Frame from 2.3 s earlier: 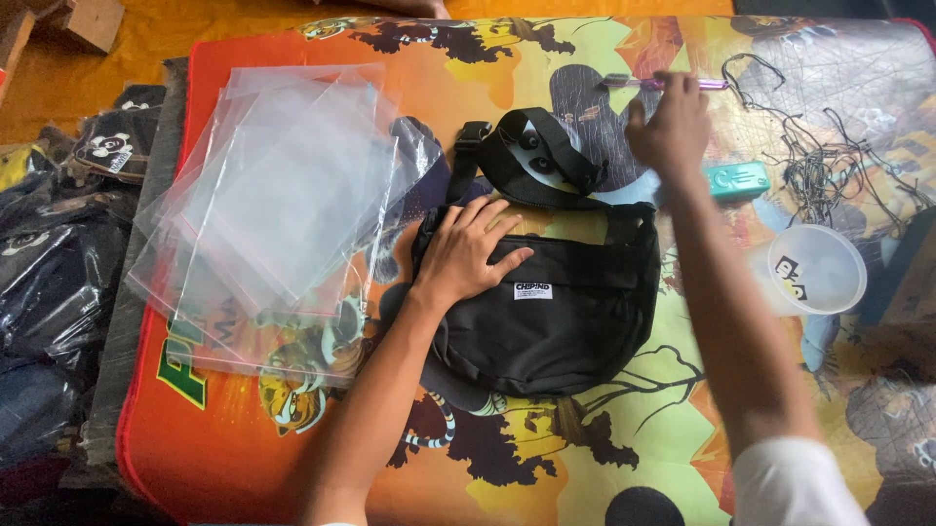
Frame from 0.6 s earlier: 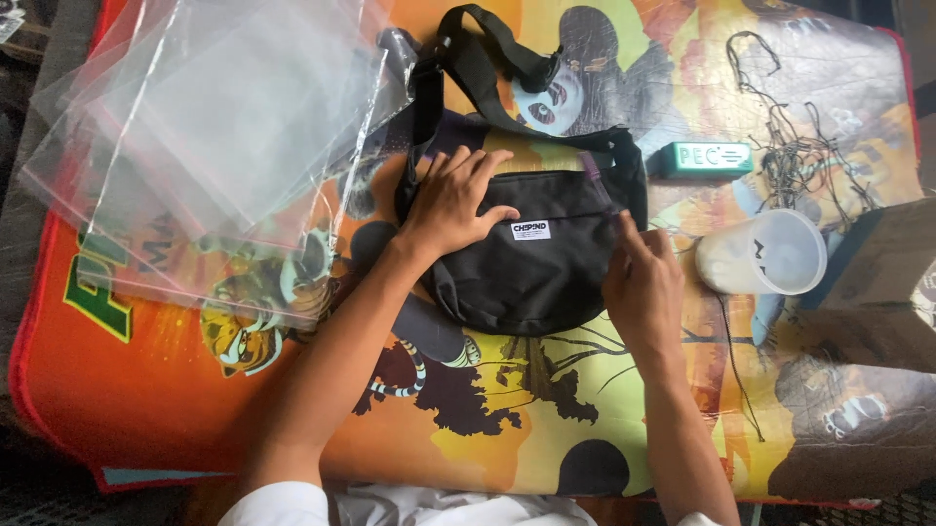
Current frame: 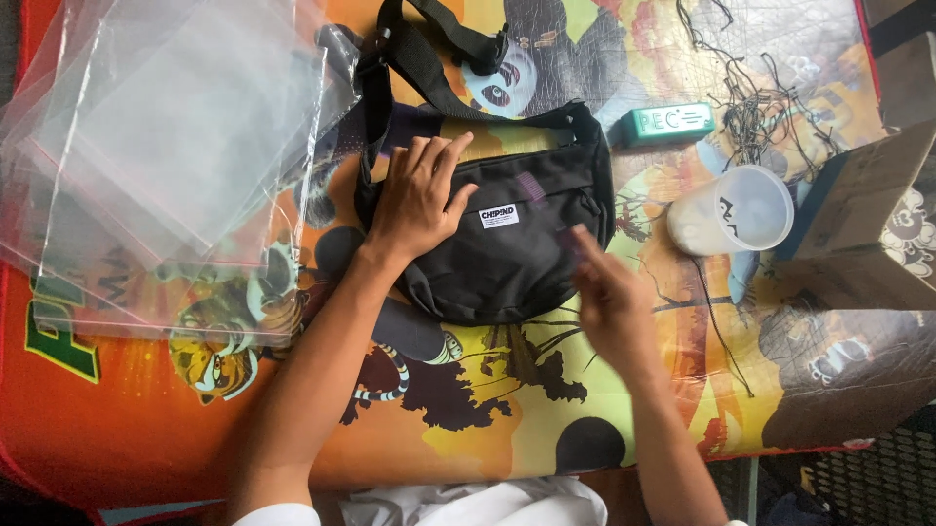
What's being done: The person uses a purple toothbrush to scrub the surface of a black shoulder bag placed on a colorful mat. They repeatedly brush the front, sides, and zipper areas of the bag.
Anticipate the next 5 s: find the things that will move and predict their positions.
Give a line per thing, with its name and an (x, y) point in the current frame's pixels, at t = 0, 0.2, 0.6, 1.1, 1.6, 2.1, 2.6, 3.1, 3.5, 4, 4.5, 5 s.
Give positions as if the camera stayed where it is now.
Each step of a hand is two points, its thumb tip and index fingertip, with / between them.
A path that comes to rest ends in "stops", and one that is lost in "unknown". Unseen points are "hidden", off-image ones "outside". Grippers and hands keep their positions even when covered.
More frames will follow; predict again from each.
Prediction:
purple toothbrush: (562, 226) (543, 243) (525, 258) (518, 253) (544, 226) (572, 225) (567, 258) (577, 289) (557, 312) (555, 235) (536, 186) (530, 195)
black shoulder bag: (500, 234) (499, 232) (504, 221) (503, 225) (504, 224) (505, 227) (503, 226) (502, 225) (506, 226) (510, 223) (503, 215) (505, 216)
left hand: (471, 185)/(471, 136) (473, 198)/(482, 154) (481, 201)/(470, 185) (456, 190)/(465, 182) (451, 195)/(464, 181) (450, 199)/(462, 179) (449, 200)/(457, 182) (451, 196)/(456, 183) (456, 206)/(462, 182) (471, 205)/(447, 179) (467, 201)/(426, 174) (469, 204)/(425, 173)
right hand: (582, 273)/(574, 230) (565, 282)/(549, 240) (558, 301)/(538, 264) (554, 289)/(530, 260) (568, 274)/(552, 233) (584, 268)/(571, 236) (590, 311)/(578, 293) (611, 326)/(589, 290) (593, 345)/(572, 321) (584, 271)/(567, 242) (562, 215)/(547, 188) (559, 217)/(550, 200)

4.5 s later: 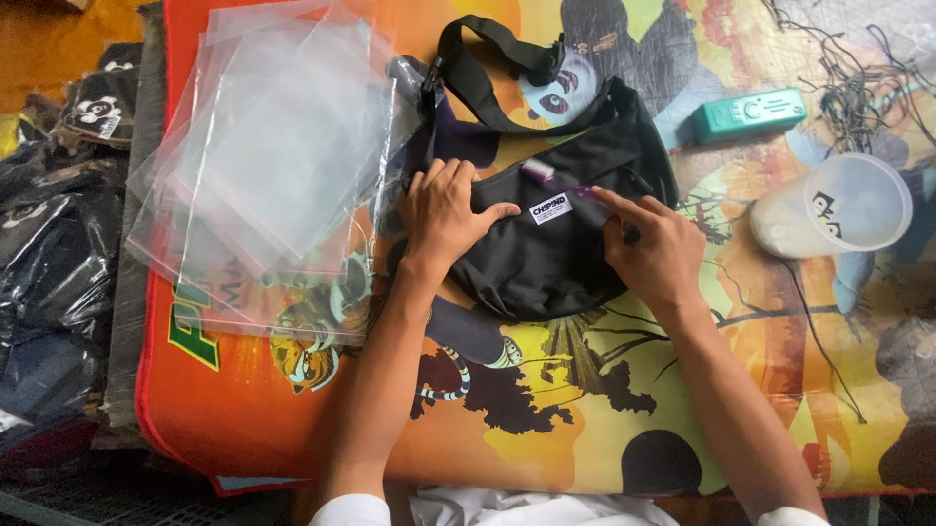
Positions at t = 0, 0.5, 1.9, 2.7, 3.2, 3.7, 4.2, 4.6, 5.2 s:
purple toothbrush: (585, 193) (578, 202) (580, 203) (654, 172) (641, 172) (580, 199) (566, 195) (506, 225) (552, 201)
black shoulder bag: (551, 224) (552, 225) (550, 223) (553, 222) (554, 211) (561, 205) (571, 197) stops
left hand: (515, 212)/(474, 188) (516, 214)/(473, 186) (515, 209)/(477, 183) (512, 191)/(484, 177) (454, 163)/(439, 168) (460, 173)/(452, 185) (471, 198)/(460, 189) (472, 201)/(455, 192) (460, 196)/(453, 194)
right hand: (614, 221)/(597, 194) (609, 223)/(599, 206) (602, 218)/(596, 203) (662, 202)/(652, 186) (660, 217)/(647, 183) (597, 240)/(582, 204) (585, 231)/(568, 200) (547, 262)/(522, 242) (576, 234)/(562, 203)

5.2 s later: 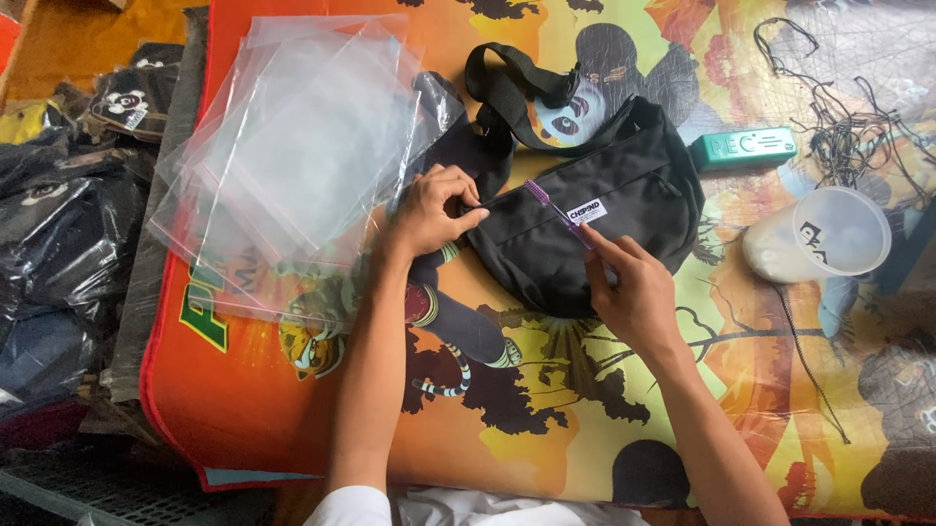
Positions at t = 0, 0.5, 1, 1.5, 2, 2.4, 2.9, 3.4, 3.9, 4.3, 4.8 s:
purple toothbrush: (570, 225) (537, 228) (579, 201) (593, 192) (591, 198) (590, 198) (590, 197) (584, 197) (584, 200) (574, 197) (594, 168)
left hand: (481, 214)/(475, 212) (486, 200)/(481, 211) (486, 212)/(478, 215) (494, 203)/(485, 195) (495, 206)/(482, 202) (495, 208)/(482, 203) (497, 204)/(485, 204) (487, 207)/(474, 199) (489, 212)/(482, 205) (489, 212)/(485, 191) (486, 209)/(509, 184)
right hand: (591, 258)/(579, 228) (569, 264)/(549, 232) (598, 227)/(586, 205) (607, 212)/(607, 196) (604, 215)/(604, 199) (603, 217)/(604, 203) (604, 213)/(603, 199) (600, 217)/(599, 197) (594, 218)/(590, 204) (594, 211)/(587, 197) (629, 204)/(616, 179)

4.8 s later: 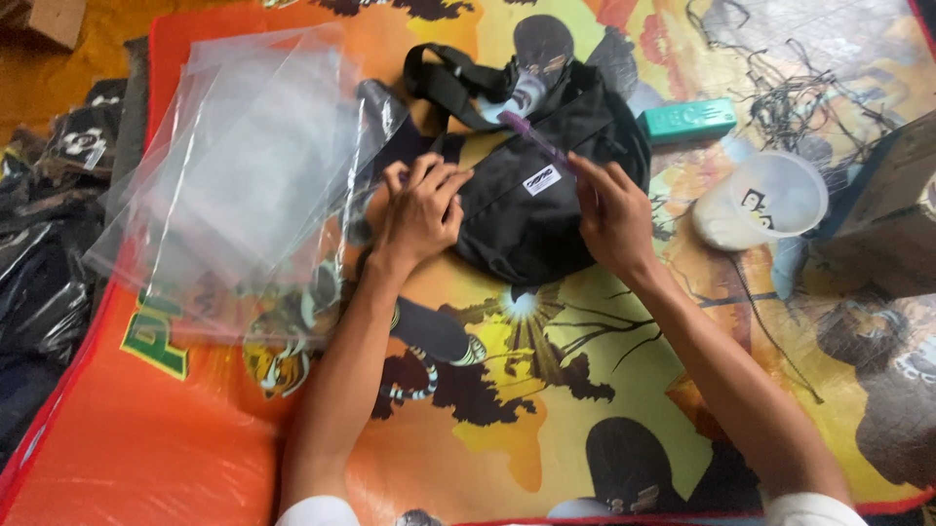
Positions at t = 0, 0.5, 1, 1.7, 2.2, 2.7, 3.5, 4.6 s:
purple toothbrush: (550, 150) (593, 178) (588, 175) (592, 198) (603, 185) (612, 170) (617, 183) (564, 188)
black shoulder bag: (546, 190) (539, 189) (538, 183) (538, 191) (512, 161) (512, 160) (516, 157) (519, 159)
left hand: (451, 201)/(472, 174) (486, 206)/(483, 167) (507, 189)/(504, 174) (483, 180)/(497, 170) (487, 183)/(469, 155) (491, 224)/(479, 153) (440, 154)/(448, 136) (415, 192)/(420, 193)
right hand: (587, 183)/(571, 159) (619, 209)/(600, 191) (620, 218)/(599, 179) (625, 225)/(604, 202) (629, 196)/(614, 190) (639, 187)/(623, 184) (637, 203)/(627, 189) (596, 211)/(577, 197)

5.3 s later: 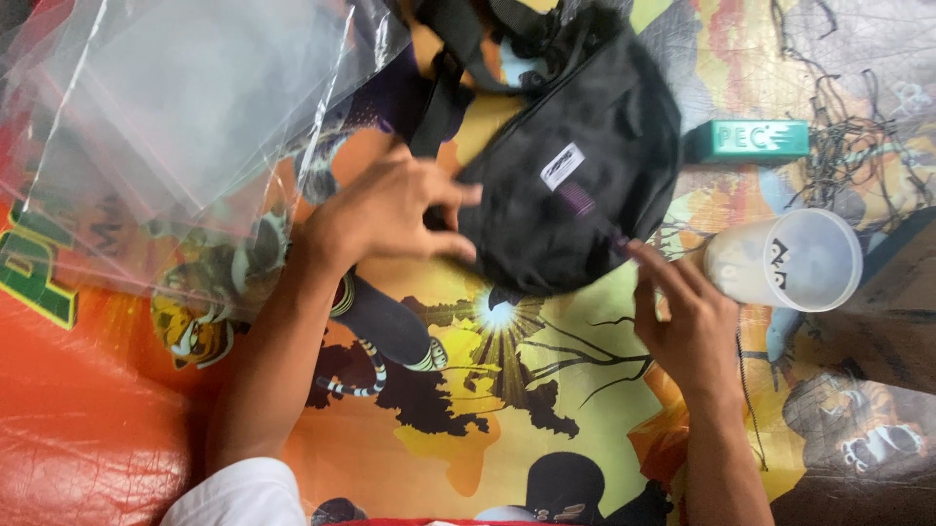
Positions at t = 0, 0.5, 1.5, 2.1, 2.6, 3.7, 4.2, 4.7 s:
purple toothbrush: (614, 235) (604, 183) (539, 256) (633, 201) (640, 194) (564, 243) (610, 218) (628, 215)
black shoulder bag: (570, 175) (565, 227) (521, 261) (526, 260) stops
left hand: (476, 259)/(461, 228) (485, 340)/(478, 330) (458, 261)/(471, 209) (457, 267)/(477, 206) (457, 264)/(479, 205) (459, 264)/(482, 205) (458, 270)/(486, 204) (459, 237)/(454, 214)
right hand: (648, 277)/(623, 244) (635, 231)/(616, 194) (575, 283)/(564, 279) (662, 244)/(642, 217) (667, 242)/(657, 210) (596, 286)/(576, 263) (632, 265)/(615, 231) (642, 259)/(634, 238)

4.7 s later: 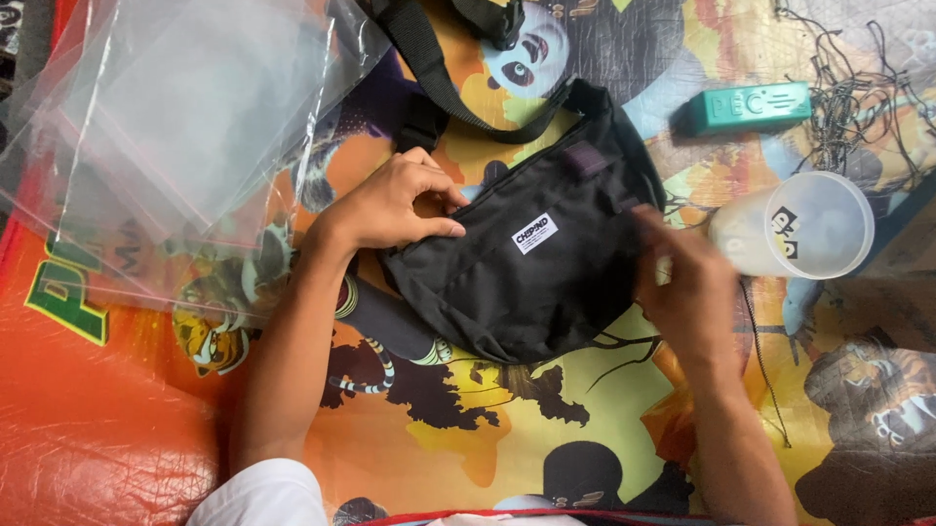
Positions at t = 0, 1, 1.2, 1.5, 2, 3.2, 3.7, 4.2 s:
purple toothbrush: (624, 200) (580, 230) (532, 270) (593, 216) (616, 205) (640, 208) (567, 228) (619, 193)
left hand: (458, 236)/(452, 214) (456, 215)/(460, 212) stops
right hand: (643, 244)/(632, 223) (617, 270)/(596, 254) (578, 301)/(553, 279) (629, 262)/(604, 232) (638, 250)/(618, 227) (673, 250)/(654, 231) (605, 273)/(588, 249) (650, 235)/(631, 206)

